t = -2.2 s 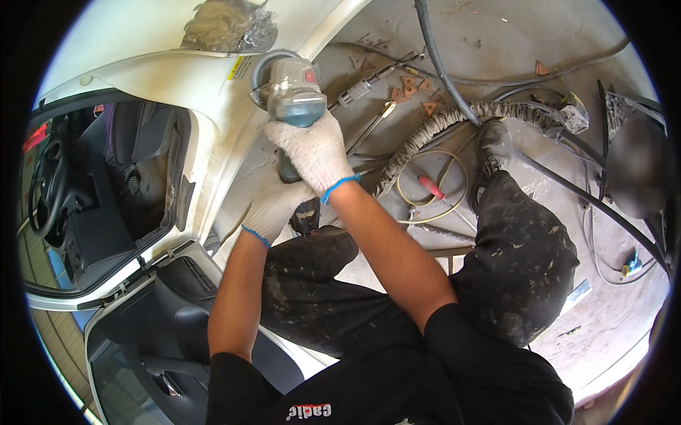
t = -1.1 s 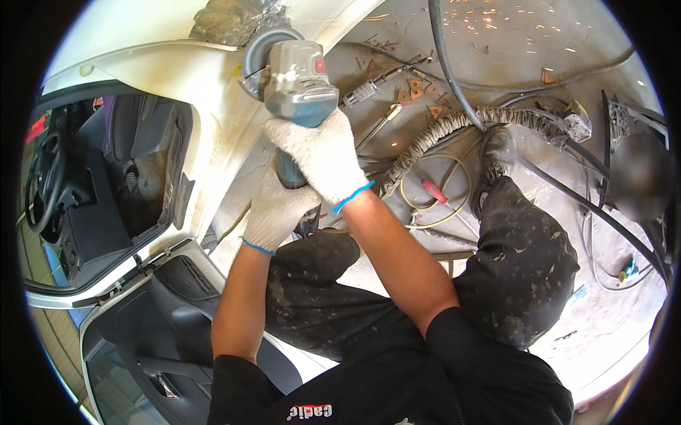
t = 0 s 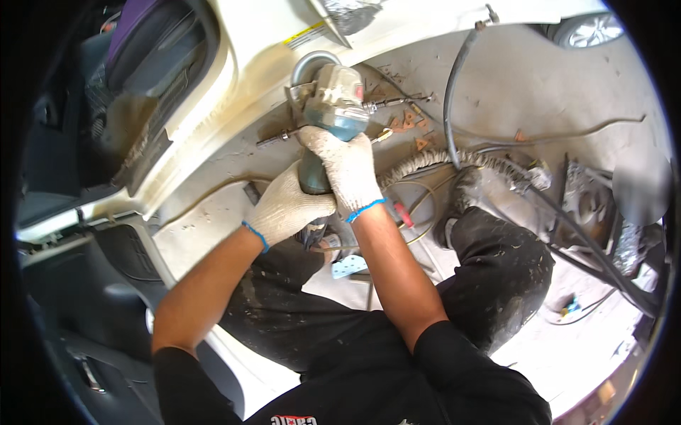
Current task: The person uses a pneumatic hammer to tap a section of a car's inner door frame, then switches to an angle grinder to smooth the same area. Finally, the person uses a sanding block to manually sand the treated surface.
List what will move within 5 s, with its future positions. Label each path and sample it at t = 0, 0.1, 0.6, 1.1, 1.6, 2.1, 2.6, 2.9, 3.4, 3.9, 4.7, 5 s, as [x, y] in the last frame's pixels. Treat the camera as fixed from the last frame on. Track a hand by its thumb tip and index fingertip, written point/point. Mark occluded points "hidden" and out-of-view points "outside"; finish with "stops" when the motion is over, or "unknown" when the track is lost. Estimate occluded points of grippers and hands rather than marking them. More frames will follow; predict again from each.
teal and silver angle grinder: [328, 138] [342, 139] [365, 121] [351, 114] [347, 115] [343, 107] [344, 116] [350, 112] [347, 115] [355, 111] stops
left hand: [336, 200]/[323, 174] [352, 203]/[341, 171] [372, 183]/[362, 147] [362, 175]/[335, 124] [357, 176]/[331, 126] [352, 171]/[326, 130] [350, 181]/[325, 128] [356, 176]/[334, 130] [359, 182]/[361, 140] [372, 180]/[375, 142] stops
right hand: [301, 136]/[307, 127] [317, 135]/[326, 124] [343, 119]/[347, 108] [337, 106]/[334, 102] [335, 106]/[329, 106] [328, 101]/[323, 95] [328, 106]/[326, 102] [332, 102]/[329, 98] [312, 114]/[328, 103] [321, 113]/[335, 103] stops

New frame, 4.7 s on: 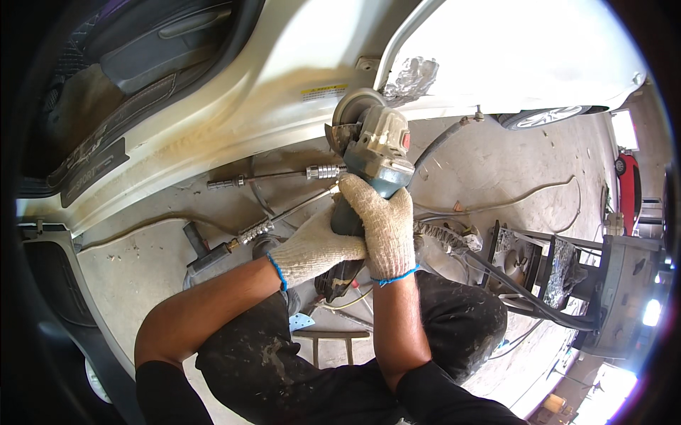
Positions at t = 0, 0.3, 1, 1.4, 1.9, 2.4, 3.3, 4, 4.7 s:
teal and silver angle grinder: [368, 183] [369, 182] [363, 182] [364, 183] [364, 182] [365, 183] [358, 193] [362, 185] [359, 180]
left hand: [370, 250]/[368, 213] [369, 250]/[366, 214] [366, 250]/[364, 216] [363, 249]/[360, 214] [365, 250]/[359, 214] [364, 248]/[359, 209] [358, 260]/[355, 225] [362, 250]/[351, 215] [357, 241]/[330, 196]
right hand: [346, 182]/[351, 170] [345, 182]/[352, 172] [340, 181]/[346, 173] [342, 182]/[346, 174] [343, 183]/[346, 174] [345, 181]/[349, 174] [335, 193]/[342, 183] [343, 184]/[346, 173] [356, 178]/[346, 165]

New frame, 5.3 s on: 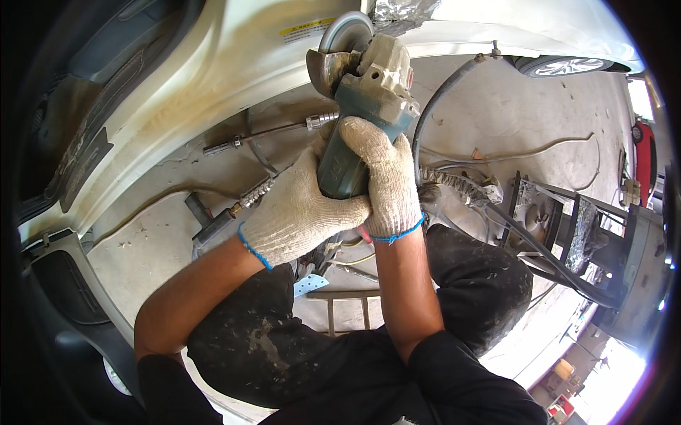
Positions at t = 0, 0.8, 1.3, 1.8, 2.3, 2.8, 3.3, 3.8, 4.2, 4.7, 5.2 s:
teal and silver angle grinder: [361, 126] [459, 248] [379, 253] [470, 216] [614, 226] [473, 300] [424, 290] [439, 287] stops
left hand: [371, 205]/[346, 141] [384, 321]/[388, 272] [367, 328]/[348, 296] [218, 359]/[194, 353] [220, 342]/[198, 333] [120, 260]/[118, 250] [95, 237]/[100, 230] [168, 167]/[168, 159] [194, 163]/[191, 159] [131, 205]/[134, 202] [114, 236]/[115, 233]
right hand: [346, 125]/[343, 114] [473, 241]/[463, 220] [364, 258]/[371, 236] [480, 202]/[478, 184] [605, 181]/[615, 170] [467, 294]/[479, 287] [422, 285]/[426, 286] [461, 292]/[461, 289] [531, 311]/[539, 296] [414, 253]/[420, 240] [406, 226]/[407, 226]

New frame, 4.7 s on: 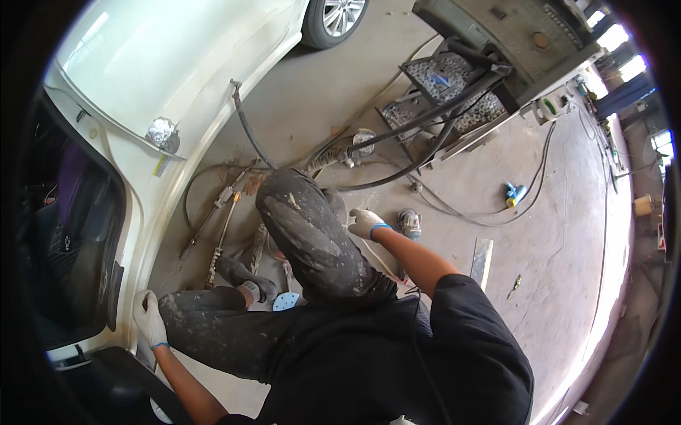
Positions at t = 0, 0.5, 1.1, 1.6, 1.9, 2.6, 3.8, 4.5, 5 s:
light blue perforated sandpaper disc: [285, 302] [285, 302] [285, 302] [250, 315] [219, 326] [135, 349] [241, 303] [249, 299] [251, 296]
left hand: [146, 296]/[148, 296] [146, 324]/[147, 324] [155, 321]/[154, 319] [280, 308]/[279, 310] [292, 313]/[290, 315] [163, 342]/[159, 338] [210, 316]/[217, 320] [228, 310]/[231, 314] [233, 306]/[233, 308]
right hand: [351, 229]/[352, 217] [351, 219]/[355, 219] [391, 186]/[386, 186] [369, 146]/[371, 141] [366, 143]/[370, 141] [267, 238]/[256, 216] [224, 327]/[199, 290] [230, 293]/[219, 274] [230, 291]/[230, 281]

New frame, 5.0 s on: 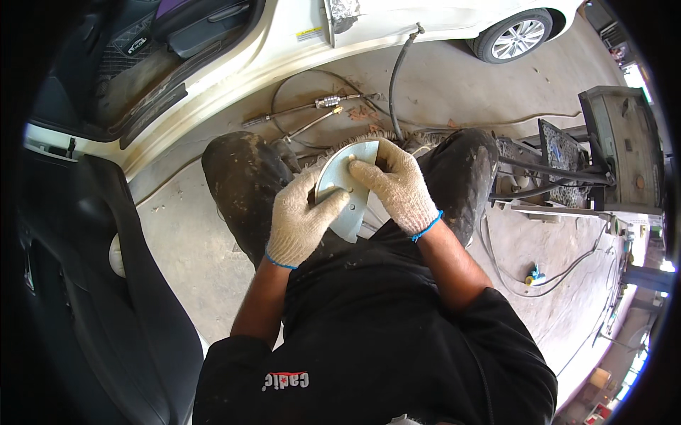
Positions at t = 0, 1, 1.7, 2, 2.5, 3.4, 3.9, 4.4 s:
light blue perforated sandpaper disc: [347, 190] [375, 190] [384, 195] [382, 190] [400, 176] [392, 68] [383, 76] [375, 76]
left hand: [342, 183]/[336, 185] [358, 205]/[349, 207] [373, 185]/[369, 180] [373, 176]/[368, 171] [402, 155]/[393, 152] [354, 38]/[358, 38] [344, 32]/[347, 36] [338, 28]/[341, 32]
right hand: [352, 167]/[352, 160] [390, 160]/[368, 135] [391, 158]/[382, 152] [387, 149]/[383, 147] [402, 132]/[401, 133] [355, 62]/[362, 36] [356, 37]/[360, 44] [347, 29]/[352, 41]

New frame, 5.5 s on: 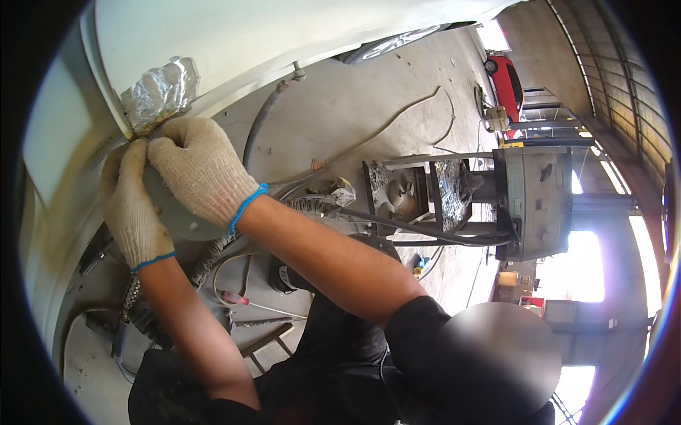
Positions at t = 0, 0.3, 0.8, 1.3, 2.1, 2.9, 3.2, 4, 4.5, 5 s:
light blue perforated sandpaper disc: [177, 204] [179, 210] [194, 194] [202, 191] [212, 178] [195, 187] [203, 184] [215, 177] [215, 186] [214, 179]
left hand: [135, 140]/[140, 140] [133, 150]/[139, 146] [151, 135]/[157, 140] [158, 133]/[163, 137] [143, 136]/[153, 142] [152, 137]/[158, 136] [158, 131]/[163, 133] [167, 116]/[175, 121] [165, 134]/[175, 136] [162, 126]/[168, 129]
right hand: [158, 143]/[163, 156] [163, 142]/[168, 155] [171, 137]/[177, 151] [174, 131]/[175, 142] [188, 124]/[176, 116] [177, 146]/[180, 147] [180, 139]/[183, 140] [184, 123]/[187, 127] [182, 129]/[185, 135] [182, 123]/[181, 131]

